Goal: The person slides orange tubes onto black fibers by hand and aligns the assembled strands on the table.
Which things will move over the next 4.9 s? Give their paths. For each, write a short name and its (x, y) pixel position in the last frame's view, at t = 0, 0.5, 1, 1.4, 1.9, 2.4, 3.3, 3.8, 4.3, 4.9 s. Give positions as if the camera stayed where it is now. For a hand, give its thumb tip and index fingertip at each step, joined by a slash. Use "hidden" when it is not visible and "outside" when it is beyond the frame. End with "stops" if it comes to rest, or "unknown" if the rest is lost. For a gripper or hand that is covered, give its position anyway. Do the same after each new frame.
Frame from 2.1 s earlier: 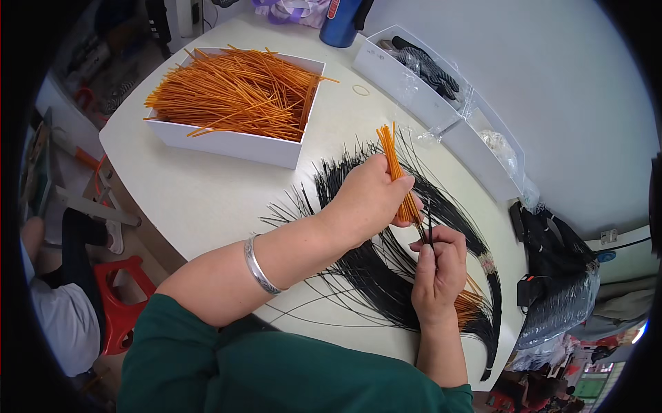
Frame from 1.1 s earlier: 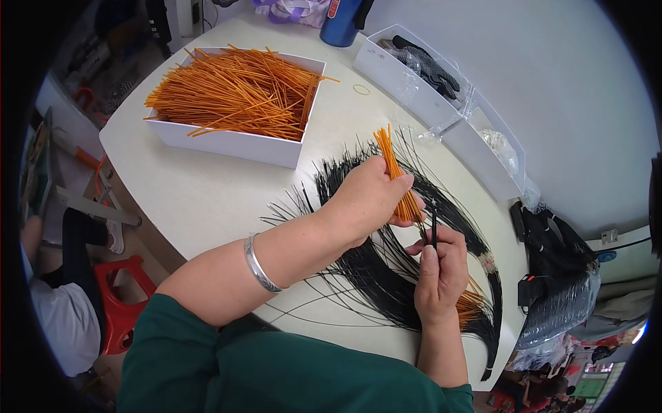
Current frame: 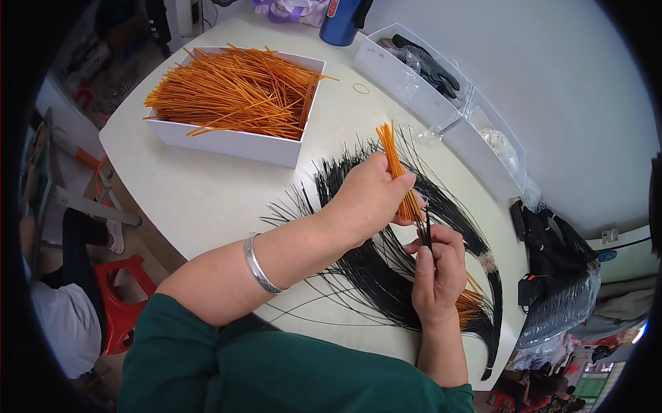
right hand: (422, 247)/(423, 251) (424, 245)/(424, 249) (424, 244)/(425, 248) (427, 244)/(432, 238) (422, 245)/(425, 246) (424, 244)/(427, 248) (427, 245)/(430, 252) (432, 243)/(432, 252) (425, 241)/(427, 241) (422, 239)/(425, 240)

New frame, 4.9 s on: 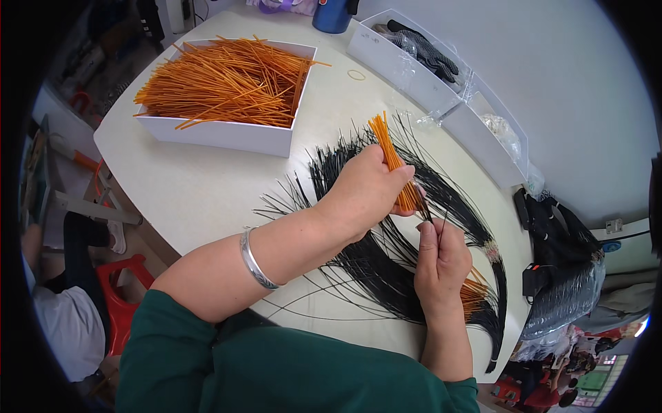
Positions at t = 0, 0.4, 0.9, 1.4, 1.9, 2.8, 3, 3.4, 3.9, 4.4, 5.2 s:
right hand: (423, 228)/(425, 229) (419, 227)/(422, 228) (417, 229)/(421, 232) (427, 222)/(421, 231) (425, 225)/(420, 234) (420, 226)/(419, 234) (419, 227)/(419, 234) (422, 229)/(422, 237) (418, 231)/(419, 236) (425, 225)/(426, 235) (440, 216)/(421, 223)

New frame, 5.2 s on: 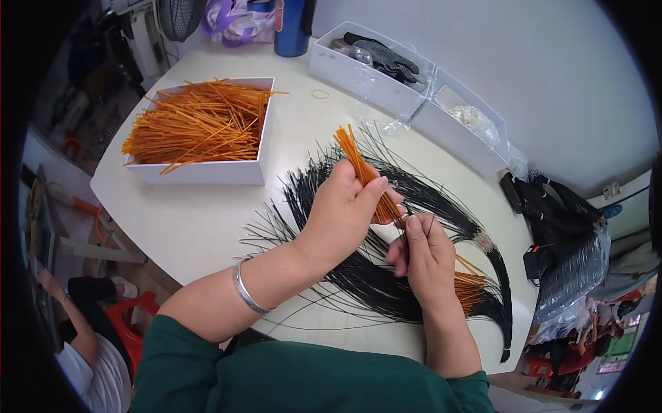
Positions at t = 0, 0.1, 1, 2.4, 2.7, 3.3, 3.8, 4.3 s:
handful of orange tubes: (365, 173) (370, 177) (376, 194) (374, 176) (384, 185) (396, 178) (367, 116) (403, 118)
small bunch of black fibers: (408, 213) (413, 212) (407, 211) (406, 212) (411, 210) (422, 203) (428, 202) (407, 215)
left hand: (379, 179)/(379, 179) (385, 181)/(384, 181) (389, 197)/(391, 204) (378, 176)/(390, 181) (394, 195)/(401, 196) (402, 185)/(406, 191) (380, 112)/(385, 129) (412, 124)/(402, 134)
right hand: (417, 217)/(401, 226) (416, 218)/(402, 228) (411, 215)/(401, 222) (415, 209)/(402, 224) (419, 207)/(406, 220) (431, 201)/(416, 212) (438, 201)/(425, 210) (418, 210)/(402, 224)

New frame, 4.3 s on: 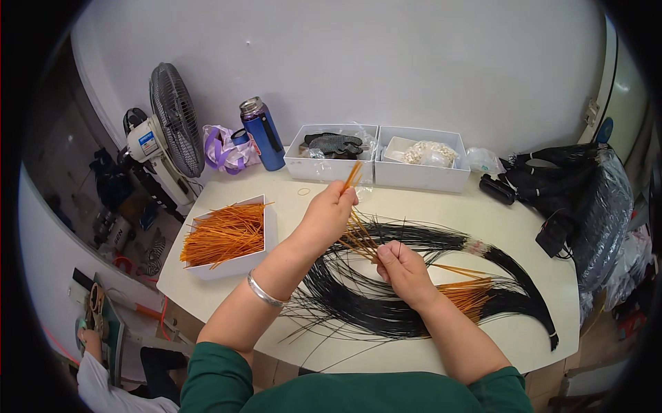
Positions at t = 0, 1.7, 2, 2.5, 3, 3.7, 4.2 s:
handful of orange tubes: (346, 189) (381, 239) (375, 213) (321, 184) (371, 211) (381, 213) (364, 219)
small bunch of black fibers: (376, 255) (384, 263) (384, 252) (395, 235) (409, 227) (409, 232) (410, 233)
left hand: (352, 191)/(352, 200) (389, 259)/(396, 253) (388, 222)/(387, 235) (326, 173)/(338, 181) (370, 195)/(380, 196) (393, 217)/(401, 231) (378, 219)/(388, 228)
right hand: (381, 248)/(378, 262) (368, 262)/(368, 271) (383, 250)/(381, 257) (396, 240)/(389, 247) (412, 230)/(404, 237) stops

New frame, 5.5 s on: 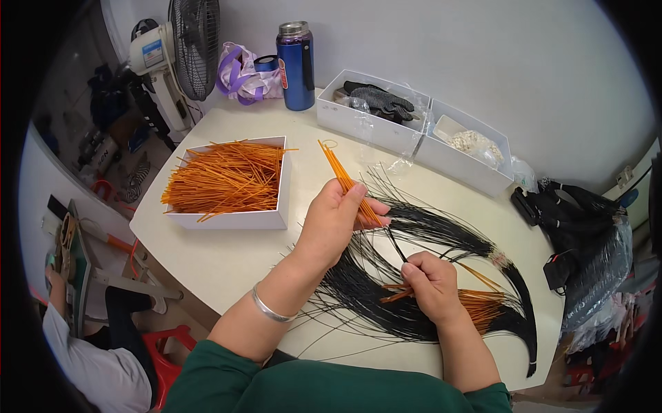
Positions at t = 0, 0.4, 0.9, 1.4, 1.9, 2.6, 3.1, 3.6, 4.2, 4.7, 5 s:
handful of orange tubes: (349, 185) (351, 187) (355, 187) (361, 188) (359, 192) (365, 193) stops
left hand: (359, 183)/(367, 188) (363, 186)/(369, 191) (367, 188)/(372, 194) (370, 189)/(376, 197) (369, 188)/(377, 198) (372, 189)/(377, 201) (375, 192)/(377, 205) stops

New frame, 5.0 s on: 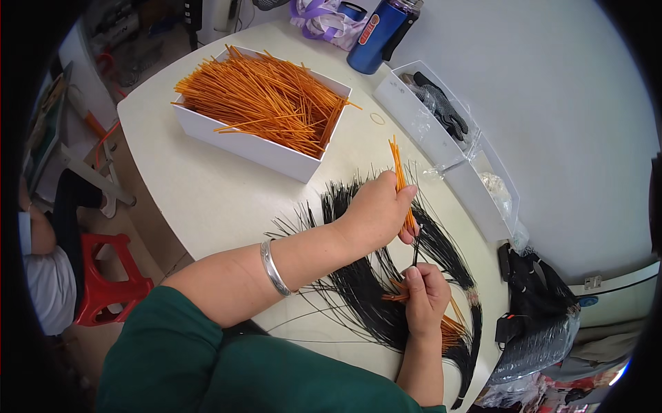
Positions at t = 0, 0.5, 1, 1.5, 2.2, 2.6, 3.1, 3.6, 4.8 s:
handful of orange tubes: (402, 186) (404, 183) (405, 181) (417, 199) (421, 212) (400, 195) (393, 188) (406, 194) (413, 205)
small bunch of black fibers: (415, 259) (424, 260) (432, 259) (427, 256) (431, 256) (430, 261) (412, 266) (413, 263) (419, 259)
left hand: (415, 188)/(402, 200) (415, 187)/(410, 199) (417, 185)/(411, 197) (426, 207)/(415, 217) (427, 226)/(413, 229) (409, 190)/(411, 207) (401, 178)/(406, 195) (414, 197)/(411, 212) (419, 209)/(416, 223)
right hand: (411, 269)/(406, 275) (424, 265)/(415, 268) (431, 264)/(422, 264) (425, 265)/(415, 262) (430, 260)/(421, 263) (430, 267)/(420, 270) (410, 274)/(404, 277) (412, 271)/(403, 274) (417, 267)/(406, 270)

